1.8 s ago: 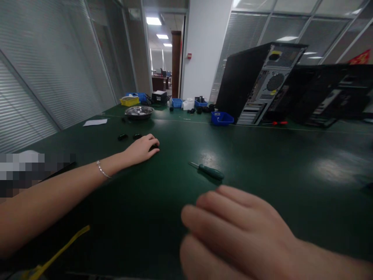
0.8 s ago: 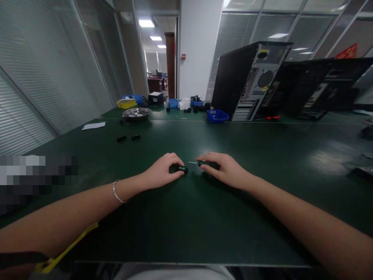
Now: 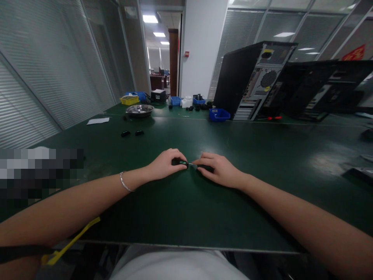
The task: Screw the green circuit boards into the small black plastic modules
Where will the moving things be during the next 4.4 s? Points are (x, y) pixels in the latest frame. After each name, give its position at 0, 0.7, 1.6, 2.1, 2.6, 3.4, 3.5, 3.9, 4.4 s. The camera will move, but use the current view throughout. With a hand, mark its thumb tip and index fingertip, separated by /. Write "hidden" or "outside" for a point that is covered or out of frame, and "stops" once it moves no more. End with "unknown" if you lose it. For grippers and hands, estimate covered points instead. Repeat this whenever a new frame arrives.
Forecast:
left hand: (188, 167)/(186, 163) (187, 166)/(187, 162) (187, 164)/(184, 161) (186, 167)/(186, 157) (181, 168)/(188, 166) (185, 169)/(187, 165) (185, 169)/(188, 165) (185, 163)/(190, 158) (186, 159)/(188, 154)

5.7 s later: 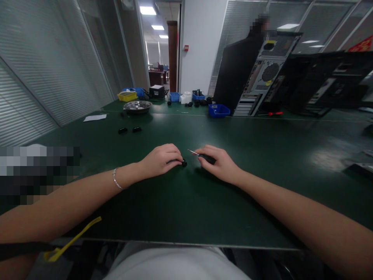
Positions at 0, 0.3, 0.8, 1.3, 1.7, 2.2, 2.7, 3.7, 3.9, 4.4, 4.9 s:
green-handled screwdriver: (204, 157) (204, 157) (204, 157) (202, 160) (198, 163) (196, 165) (198, 165) (201, 162) (202, 162) stops
left hand: (181, 163)/(184, 163) (182, 161)/(184, 164) (182, 163)/(183, 164) (184, 167)/(184, 154) (190, 169)/(193, 154) (189, 171)/(194, 149) (188, 172)/(188, 170) (187, 170)/(189, 171) (186, 171)/(188, 171) (185, 172)/(189, 171) (183, 162)/(187, 163)
right hand: (200, 159)/(192, 156) (200, 159)/(191, 157) (199, 160)/(192, 157) (195, 162)/(188, 156) (190, 166)/(182, 160) (189, 168)/(184, 164) (189, 168)/(185, 168) (196, 163)/(185, 162) (195, 163)/(185, 163) (190, 163)/(186, 160) (197, 156)/(188, 156)

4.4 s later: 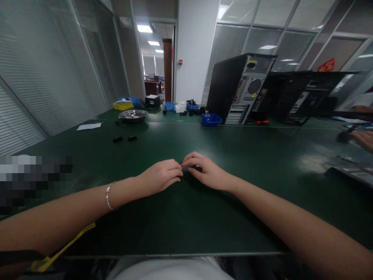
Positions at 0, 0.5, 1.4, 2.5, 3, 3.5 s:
green-handled screwdriver: (196, 168) (199, 168) (195, 169) (207, 160) (198, 168) (198, 168)
small black plastic module: (181, 177) (181, 174) hidden (126, 142) stops
small black plastic module: (118, 140) (118, 140) hidden (181, 176) (175, 169) (175, 169)
left hand: (181, 180)/(184, 179) (179, 171)/(183, 171) unknown
right hand: (185, 171)/(181, 169) (192, 164)/(183, 164) (190, 168)/(187, 162) (200, 165)/(197, 157) (192, 172)/(188, 166) (190, 173)/(186, 167)

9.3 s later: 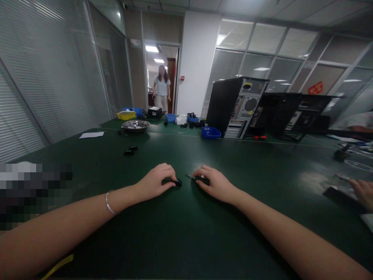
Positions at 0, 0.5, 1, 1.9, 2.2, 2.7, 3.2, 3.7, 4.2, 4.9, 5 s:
small black plastic module: (128, 153) (128, 153) (128, 153) (128, 153) (128, 153) (128, 153) (128, 153) (128, 153) (128, 153) (159, 170) (169, 183)
small black plastic module: (177, 183) (179, 181) (176, 180) (177, 181) (177, 181) (177, 181) (178, 182) (147, 146) (118, 150) stops
left hand: (175, 185)/(177, 184) (175, 181)/(175, 180) (174, 179)/(176, 180) (173, 179)/(173, 182) (173, 180)/(173, 182) (173, 180)/(174, 182) (174, 183)/(178, 183) (147, 152)/(148, 147) (121, 149)/(121, 145) (159, 173)/(162, 170) (166, 183)/(173, 185)

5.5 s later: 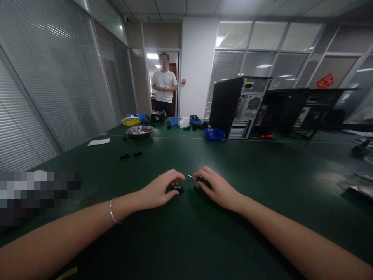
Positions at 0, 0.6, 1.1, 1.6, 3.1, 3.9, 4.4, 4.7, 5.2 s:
green-handled screwdriver: (203, 180) (200, 188) (200, 190) (198, 189) (207, 187) (202, 183) (199, 186) stops
small black plastic module: (177, 188) (177, 187) (178, 188) (179, 187) (176, 185) (175, 184) stops
left hand: (179, 194)/(185, 185) (180, 192)/(182, 189) (181, 193)/(182, 189) (181, 191)/(183, 186) (179, 188)/(185, 186) (174, 190)/(185, 189) (178, 187)/(183, 183) stops
right hand: (198, 184)/(193, 179) (194, 191)/(185, 186) (194, 192)/(184, 188) (192, 190)/(183, 185) (198, 185)/(189, 178) (197, 184)/(187, 176) (196, 188)/(184, 183) stops

